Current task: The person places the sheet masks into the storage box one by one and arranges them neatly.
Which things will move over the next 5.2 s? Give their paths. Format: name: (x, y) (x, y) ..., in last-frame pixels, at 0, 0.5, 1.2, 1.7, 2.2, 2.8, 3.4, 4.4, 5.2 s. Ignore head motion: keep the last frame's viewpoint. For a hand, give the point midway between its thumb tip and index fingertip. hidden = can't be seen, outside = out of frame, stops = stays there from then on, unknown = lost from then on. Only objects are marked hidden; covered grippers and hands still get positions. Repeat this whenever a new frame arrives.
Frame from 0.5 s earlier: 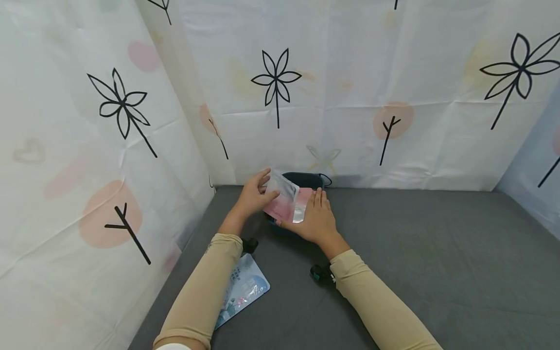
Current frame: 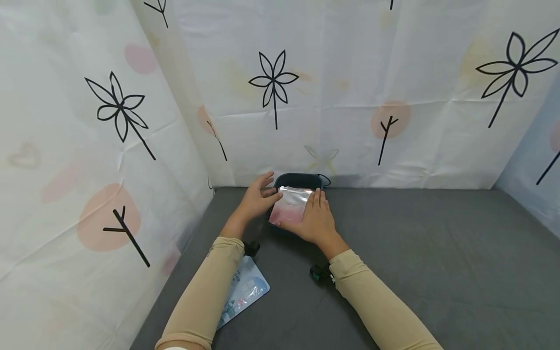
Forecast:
blue floral sheet mask packet: (236, 291) (236, 291) (236, 291) (236, 291) (234, 292) (233, 292) (235, 279) (238, 237) (243, 205)
left hand: (276, 183) (268, 187) (249, 231) (243, 255) (242, 264) (238, 270) (239, 257) (237, 215) (237, 185)

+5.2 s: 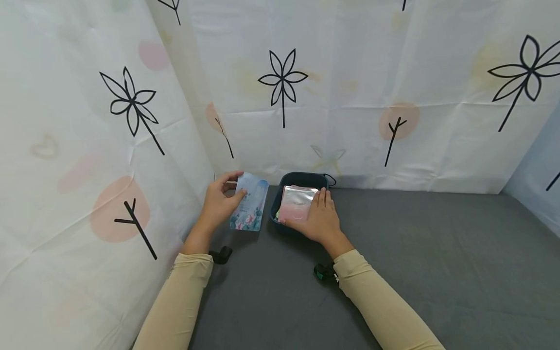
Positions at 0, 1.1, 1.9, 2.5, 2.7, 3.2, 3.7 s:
blue floral sheet mask packet: (249, 202) (269, 188) (281, 192) (289, 199) (292, 202) (296, 205) hidden
left hand: (244, 183) (263, 167) (276, 172) (287, 182) (287, 186) (285, 189) unknown

